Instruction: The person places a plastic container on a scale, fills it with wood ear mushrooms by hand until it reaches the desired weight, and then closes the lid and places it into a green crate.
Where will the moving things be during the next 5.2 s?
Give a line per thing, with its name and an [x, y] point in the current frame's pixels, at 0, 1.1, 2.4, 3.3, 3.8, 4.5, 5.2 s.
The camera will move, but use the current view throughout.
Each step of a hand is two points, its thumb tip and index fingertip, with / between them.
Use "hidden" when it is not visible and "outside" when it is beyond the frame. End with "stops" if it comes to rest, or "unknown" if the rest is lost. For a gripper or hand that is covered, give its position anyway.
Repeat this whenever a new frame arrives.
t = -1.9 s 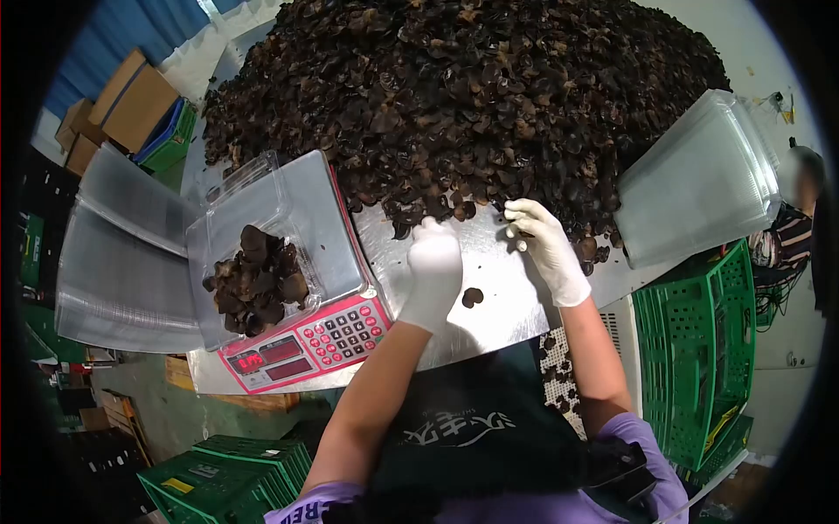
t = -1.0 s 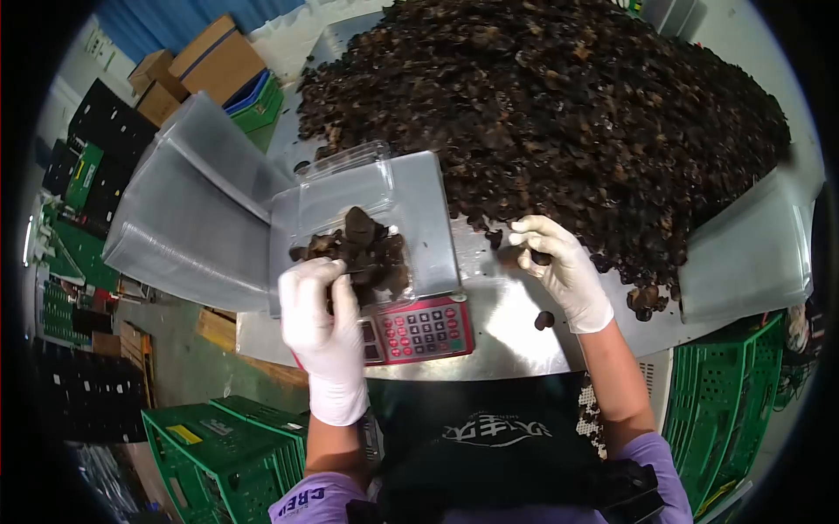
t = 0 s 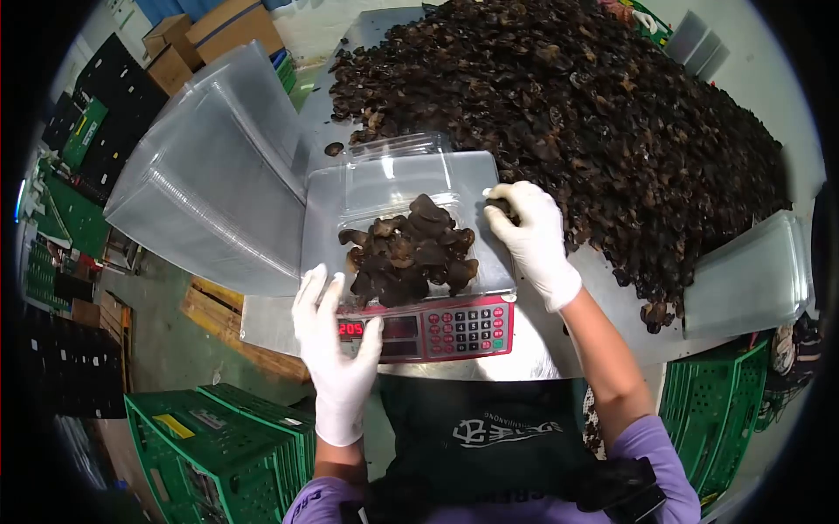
clear plastic clamshell container: [404, 227] [404, 227] [409, 251] [163, 475] outside hidden hidden
left hand: [370, 323]/[341, 280] [335, 300]/[303, 262] [369, 300]/[351, 280] outside/[178, 519] outside [96, 343]/[86, 311] [123, 196]/[112, 182]
right hand: [490, 215]/[491, 200] [538, 302]/[535, 292] [484, 273]/[480, 273] [405, 383]/[394, 377] [406, 362]/[402, 364] [437, 389]/[430, 382] [543, 366]/[540, 359]

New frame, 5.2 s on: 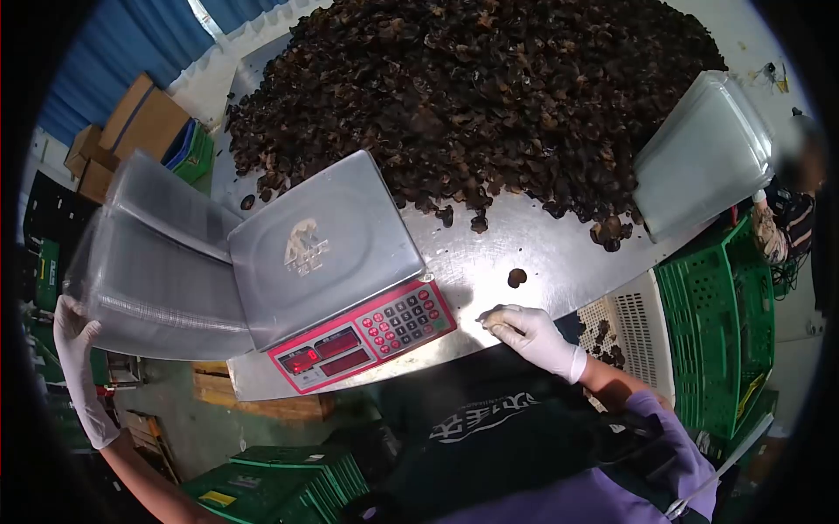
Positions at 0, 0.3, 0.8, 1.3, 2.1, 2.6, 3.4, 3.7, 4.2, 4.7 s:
clear plastic clamshell container: hidden [45, 249] [306, 246] [328, 232] stops
right hand: [493, 328]/[487, 323] [486, 264]/[479, 256] [409, 159]/[413, 157] [412, 169]/[411, 164] [531, 247]/[542, 202] [437, 168]/[435, 138] [542, 176]/[538, 171] [628, 267]/[626, 266] [513, 286]/[507, 251] [470, 233]/[463, 224]

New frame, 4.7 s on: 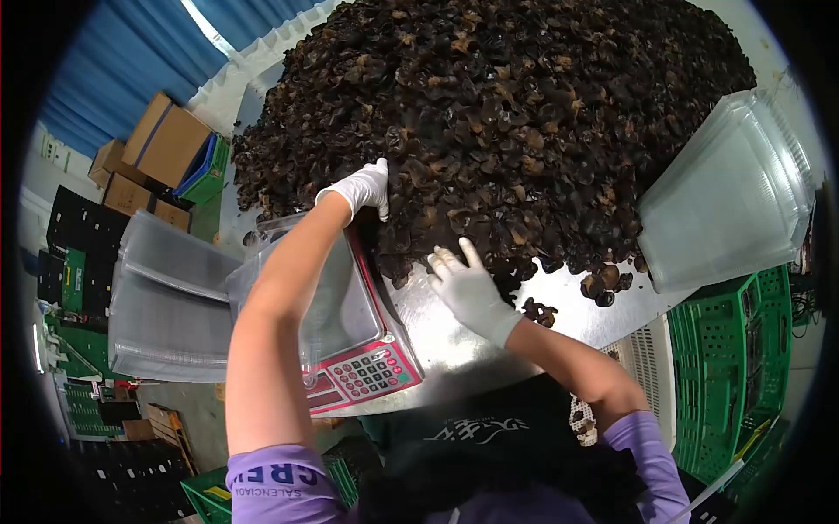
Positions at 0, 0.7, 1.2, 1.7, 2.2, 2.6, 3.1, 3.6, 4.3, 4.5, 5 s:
clear plastic clamshell container: [315, 299] [315, 299] [315, 299] [289, 311] [289, 299] stops
left hand: [381, 221]/[380, 163] [402, 239]/[403, 176] [429, 246]/[422, 185] [297, 395]/[272, 330] [311, 380]/[293, 352] [459, 412]/[463, 394] [452, 342]/[451, 319] [505, 332]/[514, 306] [485, 351]/[476, 315] [488, 347]/[478, 302] [490, 350]/[483, 322]
right hand: [443, 288]/[438, 277] [423, 211]/[423, 194] [444, 214]/[445, 196] [583, 347]/[592, 330] [413, 294]/[414, 288] [567, 381]/[567, 366] [547, 319]/[549, 304] [551, 315]/[556, 300] [562, 326]/[564, 321] [618, 353]/[620, 341] [504, 327]/[520, 311]

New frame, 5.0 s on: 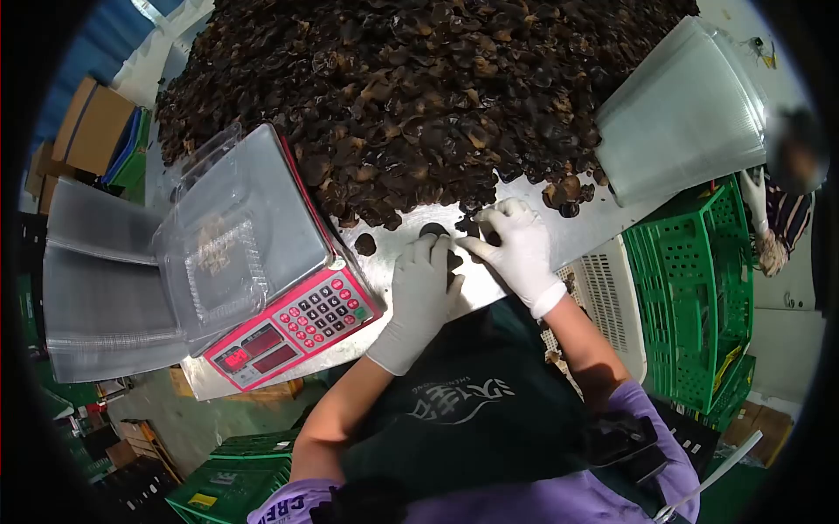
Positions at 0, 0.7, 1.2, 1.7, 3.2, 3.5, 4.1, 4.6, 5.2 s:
left hand: [455, 270]/[443, 237] [382, 252]/[380, 242] [462, 184]/[455, 156] [418, 216]/[418, 208] [461, 245]/[452, 222] [431, 207]/[427, 199] [522, 257]/[519, 242] [541, 290]/[548, 270] [435, 295]/[413, 230]
right hand: [468, 241]/[484, 221] [517, 218]/[522, 198] [506, 195]/[511, 178] [529, 185]/[529, 171] [543, 202]/[543, 180] [513, 229]/[520, 198] [557, 199]/[551, 195] [554, 190]/[546, 183] [507, 176]/[507, 162]

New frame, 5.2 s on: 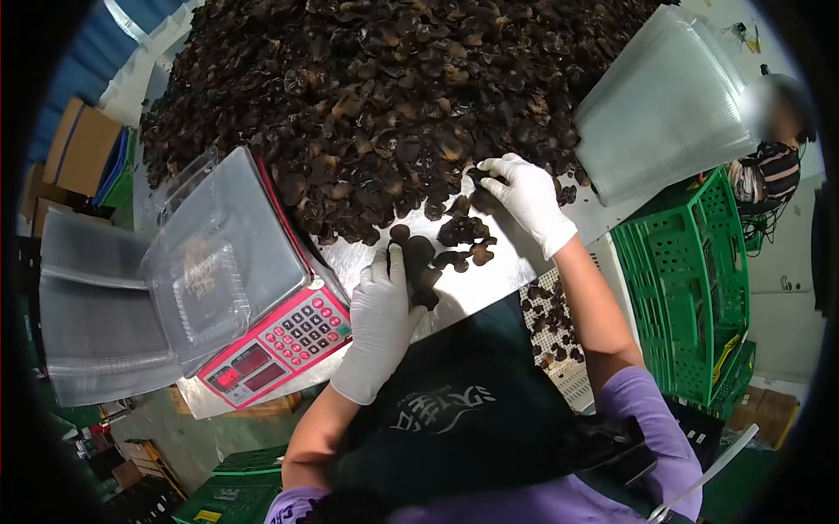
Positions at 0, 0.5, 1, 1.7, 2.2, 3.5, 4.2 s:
handful of wood ear mushrooms: [437, 252] [437, 252] [451, 238] [356, 264] [197, 293] stops
left hand: [417, 308]/[390, 244] [428, 305]/[396, 234] [444, 272]/[415, 200] [385, 276]/[366, 227] [215, 327]/[175, 276] [327, 219]/[323, 208] [485, 286]/[486, 257]
right hand: [483, 185]/[483, 170] [494, 206]/[497, 191] [470, 270]/[459, 190] [389, 267]/[373, 197] [200, 233]/[185, 187] [482, 240]/[474, 182] [566, 278]/[566, 274]

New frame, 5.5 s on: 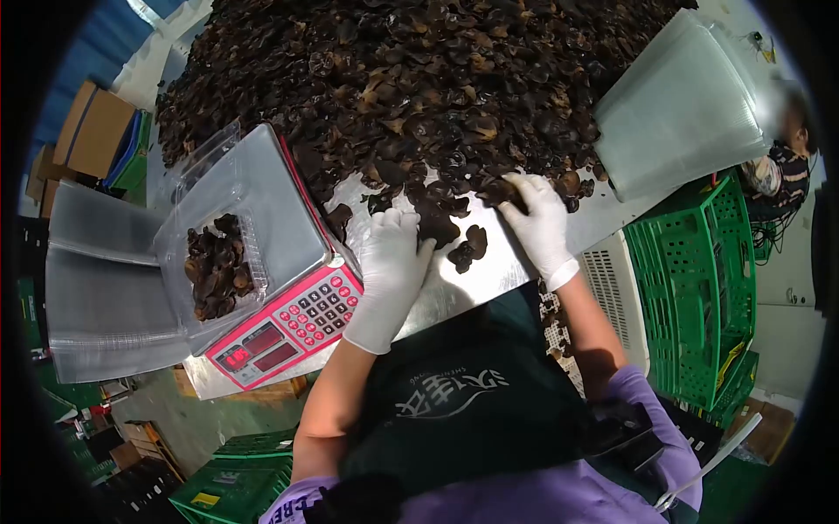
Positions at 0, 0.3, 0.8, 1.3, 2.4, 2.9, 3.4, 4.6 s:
handful of wood ear mushrooms: [443, 225] [443, 225] [443, 225] [458, 230] [224, 261] [218, 277] stops
left hand: [427, 242]/[411, 221] [418, 184]/[405, 174] [407, 239]/[405, 215] [440, 262]/[419, 208] [211, 304]/[183, 271] [196, 288]/[169, 277] [403, 246]/[394, 213] [191, 289]/[175, 267]
right hand: [506, 204]/[509, 178] [513, 208]/[520, 176] [505, 199]/[503, 157] [483, 249]/[486, 213] [230, 293]/[191, 252] [351, 183]/[337, 144] [456, 198]/[453, 179] [196, 277]/[181, 256]

